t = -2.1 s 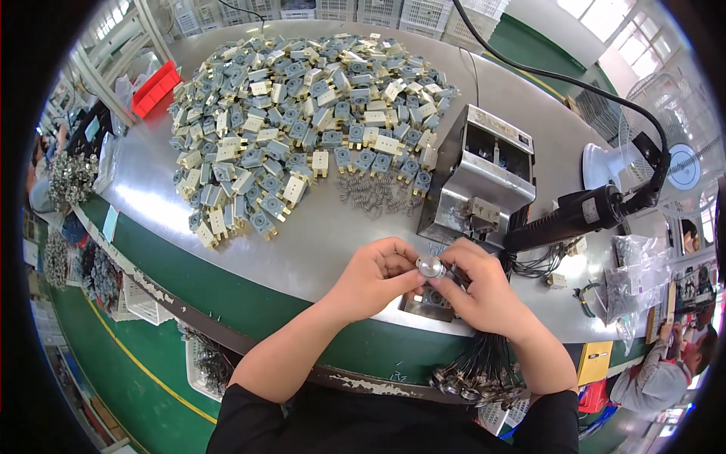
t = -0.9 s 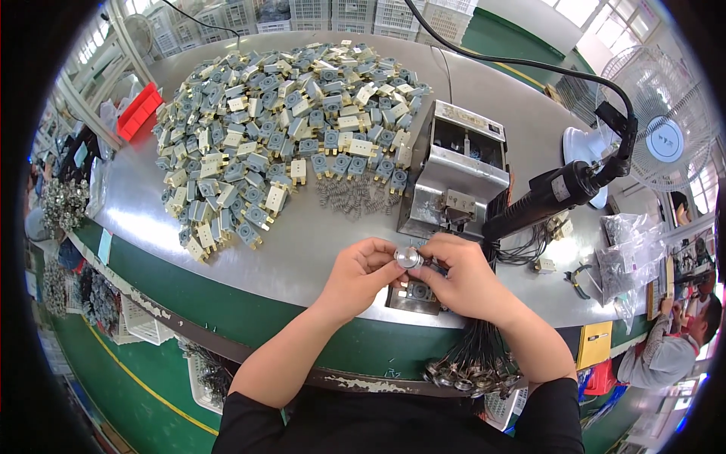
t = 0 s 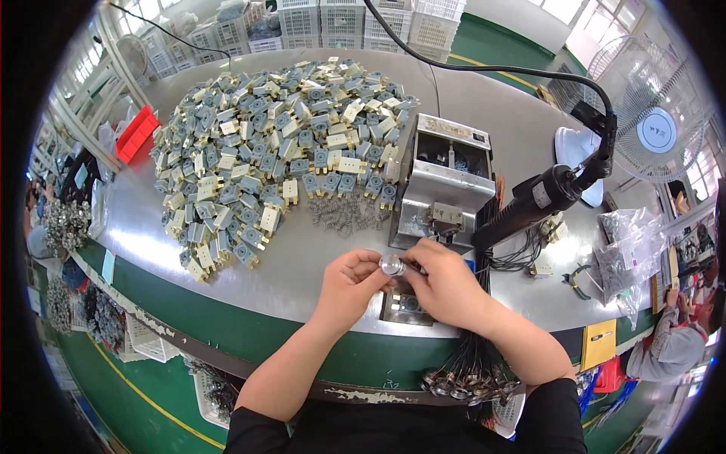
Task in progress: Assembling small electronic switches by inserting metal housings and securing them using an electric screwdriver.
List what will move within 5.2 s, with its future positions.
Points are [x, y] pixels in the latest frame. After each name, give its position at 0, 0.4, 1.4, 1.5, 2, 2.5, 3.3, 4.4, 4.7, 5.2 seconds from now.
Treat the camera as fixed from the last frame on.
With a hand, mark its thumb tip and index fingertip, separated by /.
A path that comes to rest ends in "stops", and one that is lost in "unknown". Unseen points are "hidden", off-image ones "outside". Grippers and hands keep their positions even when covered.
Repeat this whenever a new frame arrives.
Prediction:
round metal housing with black wire: [391, 264] [385, 257] [425, 269] [447, 273] [421, 276] [412, 271] [446, 274] [429, 285] [415, 290] [413, 301]
left hand: [387, 271]/[388, 263] [378, 267]/[377, 252] [372, 264]/[373, 257] [375, 270]/[380, 262] [395, 289]/[397, 295] [400, 289]/[406, 287] [366, 259]/[373, 251] [411, 313]/[414, 294] [416, 307]/[423, 278] [416, 315]/[419, 291]
right hand: [406, 273]/[403, 264] [399, 273]/[403, 265] [442, 286]/[440, 285] [467, 285]/[459, 292] [422, 308]/[430, 290] [413, 295]/[416, 283] [462, 286]/[455, 288] [451, 305]/[444, 291] [441, 304]/[434, 293] [440, 303]/[435, 297]

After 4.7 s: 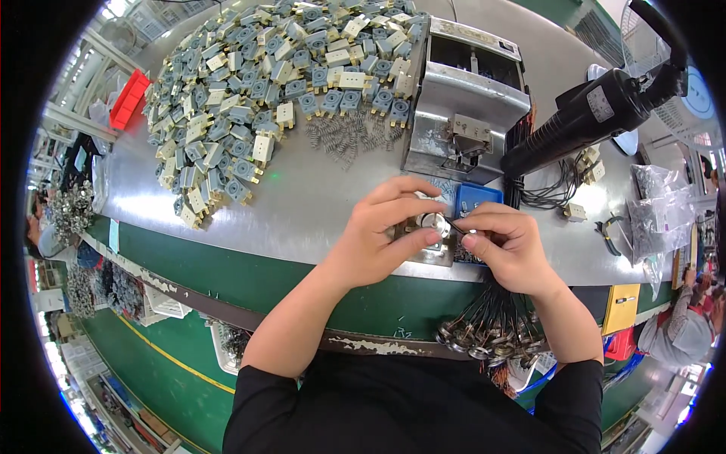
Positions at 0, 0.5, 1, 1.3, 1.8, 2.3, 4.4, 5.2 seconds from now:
round metal housing with black wire: [432, 222] [429, 237] stops
black electric screwdriver: [576, 123] [576, 123] [576, 123] [576, 123] [576, 123] [576, 123] [559, 71] [554, 125]
left hand: [433, 244]/[441, 208] [433, 253]/[436, 224] [431, 254]/[435, 230] [432, 255]/[436, 230] [433, 252]/[436, 228] [434, 254]/[431, 229] [435, 254]/[441, 233] [433, 252]/[442, 230]
right hand: [463, 242]/[455, 227] [461, 240]/[455, 232] [459, 243]/[453, 234] [461, 232]/[454, 225] [466, 221]/[460, 211] [458, 240]/[452, 231] [639, 70]/[533, 22] [660, 142]/[512, 47]

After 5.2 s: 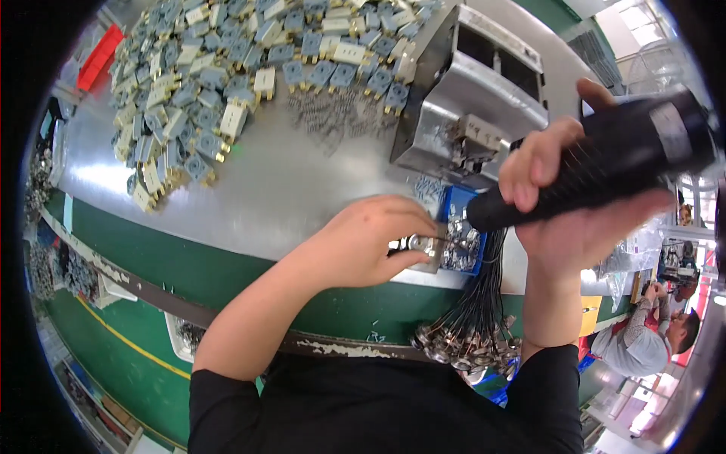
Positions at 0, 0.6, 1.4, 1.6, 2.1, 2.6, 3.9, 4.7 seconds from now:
black electric screwdriver: [590, 161] [565, 222] [546, 242] [537, 257] [544, 262] [608, 133] [538, 185] [538, 207]
right hand: [685, 212]/[562, 67] [653, 292]/[552, 112] [608, 350]/[519, 133] [600, 347]/[496, 126] [616, 366]/[521, 144] [688, 189]/[616, 69] [638, 261]/[502, 82] [625, 293]/[495, 97]

